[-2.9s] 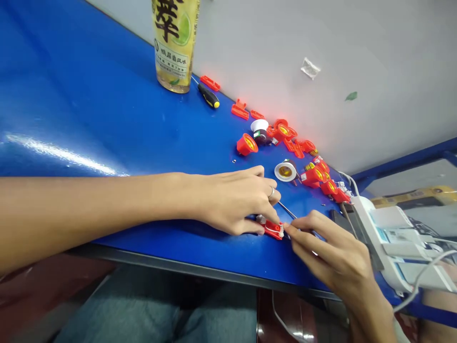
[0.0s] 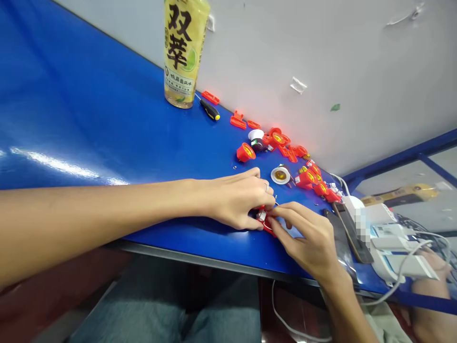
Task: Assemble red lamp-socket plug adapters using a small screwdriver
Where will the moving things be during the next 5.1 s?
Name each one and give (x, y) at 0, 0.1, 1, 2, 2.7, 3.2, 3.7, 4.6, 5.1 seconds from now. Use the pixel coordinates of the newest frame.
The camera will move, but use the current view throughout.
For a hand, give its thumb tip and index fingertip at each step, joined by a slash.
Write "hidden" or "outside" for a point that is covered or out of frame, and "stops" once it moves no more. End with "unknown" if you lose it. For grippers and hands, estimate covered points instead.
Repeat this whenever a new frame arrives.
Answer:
red plug cover: hidden hidden hidden hidden (257, 200) (257, 195) (266, 188) (277, 220) (274, 220)
left hand: (262, 228)/(261, 218) (263, 227)/(262, 217) (265, 225)/(262, 217) (264, 225)/(261, 214) (263, 223)/(270, 210) (257, 196)/(259, 192) (267, 183)/(261, 187) (275, 208)/(268, 216) (277, 208)/(267, 215)
right hand: (274, 217)/(268, 216) (275, 217)/(269, 215) (276, 215)/(268, 214) (275, 216)/(272, 212) (299, 237)/(294, 228) (303, 237)/(297, 232) (292, 236)/(293, 222) (283, 233)/(286, 218) (285, 232)/(285, 216)

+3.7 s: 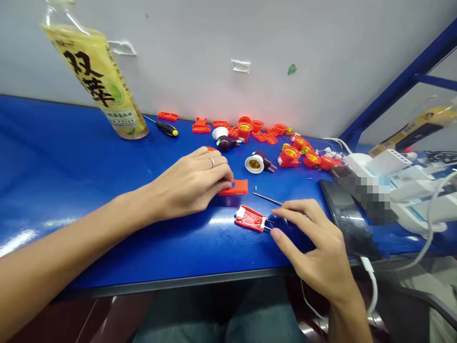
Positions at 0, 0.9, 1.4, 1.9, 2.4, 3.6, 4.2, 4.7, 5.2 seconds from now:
red plug base with metal pins: (251, 219) (256, 224) (254, 224) (253, 224) (253, 225) (249, 230) stops
red plug cover: (234, 188) (257, 217) (255, 218) (254, 218) (254, 219) (250, 222) stops
small screwdriver with translucent red handle: (275, 202) (275, 202) hidden hidden hidden (289, 208) (292, 209) stops
left hand: (230, 183)/(228, 189) (247, 206)/(245, 216) (247, 206)/(242, 216) (245, 206)/(241, 218) (248, 209)/(243, 219) (195, 157)/(207, 160) (205, 177)/(205, 180) (248, 211)/(251, 216) (243, 216)/(249, 223)
right hand: (275, 228)/(271, 214) (267, 228)/(266, 211) (268, 227)/(263, 209) (267, 227)/(261, 211) (267, 226)/(261, 218) (292, 210)/(290, 207) stops

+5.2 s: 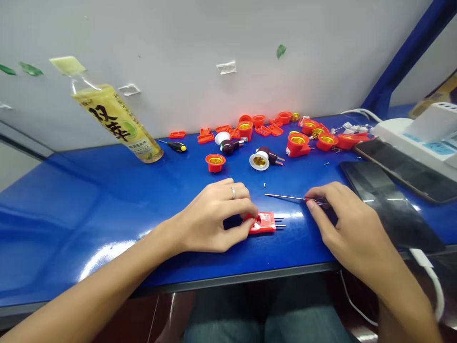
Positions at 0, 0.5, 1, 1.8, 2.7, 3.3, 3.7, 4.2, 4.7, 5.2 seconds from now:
red lamp socket with brass thread: (216, 163) (216, 163) (216, 165) (250, 197) (249, 192) (249, 194) (250, 188) (250, 195) stops
small screwdriver with translucent red handle: (307, 199) (306, 201) (308, 203) (309, 201) (309, 202) (311, 201) (336, 199) (296, 197) (293, 197) (302, 199)
left hand: (251, 216)/(258, 222) (215, 171)/(223, 171) (216, 172)/(219, 151) (250, 197)/(258, 191) (251, 193)/(255, 199) (246, 195)/(253, 198) (241, 200)/(255, 167) (244, 204)/(263, 178) stops
right hand: (311, 202)/(307, 201) (311, 204)/(308, 202) (314, 205)/(309, 203) (313, 204)/(309, 202) (314, 204)/(309, 202) (316, 203)/(312, 199) (335, 208)/(342, 193) (301, 196)/(301, 198) (297, 196)/(303, 198) (302, 195)/(310, 198)

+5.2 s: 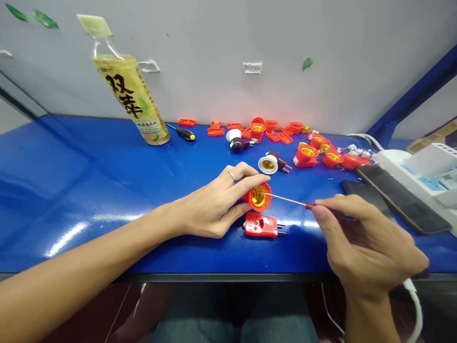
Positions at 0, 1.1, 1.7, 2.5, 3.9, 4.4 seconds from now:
red plug base with metal pins: (261, 232) (261, 232) (261, 232) (261, 232) (268, 234) (271, 233)
red lamp socket with brass thread: (258, 196) (264, 202) (263, 190) (261, 203) (262, 218) (262, 221)
small screwdriver with translucent red handle: (311, 207) (328, 215) (359, 210) (348, 209) (348, 214) (305, 210)
left hand: (250, 204)/(276, 181) (259, 210)/(282, 188) (263, 192)/(258, 192) (260, 204)/(258, 208) (252, 226)/(256, 226) (254, 234)/(271, 213)
right hand: (311, 204)/(320, 207) (326, 210)/(341, 208) (359, 205)/(375, 205) (347, 203)/(360, 202) (352, 206)/(360, 207) (305, 201)/(311, 203)

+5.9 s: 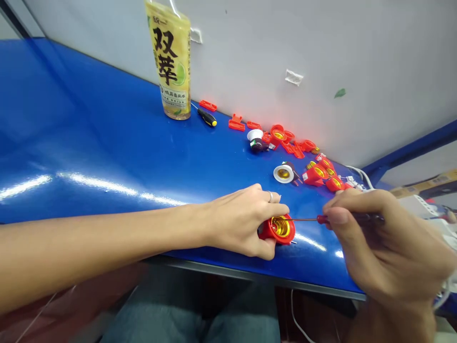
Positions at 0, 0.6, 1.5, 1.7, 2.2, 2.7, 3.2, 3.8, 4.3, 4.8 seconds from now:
small screwdriver with translucent red handle: (325, 219) (322, 223) (323, 205) (322, 206) (322, 204) (333, 205) (330, 208) (326, 205) (327, 209) (332, 217)
left hand: (269, 239)/(277, 229) (269, 241)/(283, 227) (269, 238)/(285, 222) (268, 235)/(287, 219) (266, 234)/(283, 224) (268, 231)/(286, 220) (266, 235)/(282, 224) (267, 236)/(286, 221) stops
right hand: (325, 210)/(330, 222) (324, 212)/(328, 224) (343, 200)/(347, 164) (328, 191)/(347, 174) (325, 190)/(350, 171) (332, 195)/(359, 165) (330, 193)/(362, 171) (336, 200)/(345, 167) (338, 207)/(349, 164) (341, 210)/(331, 185)

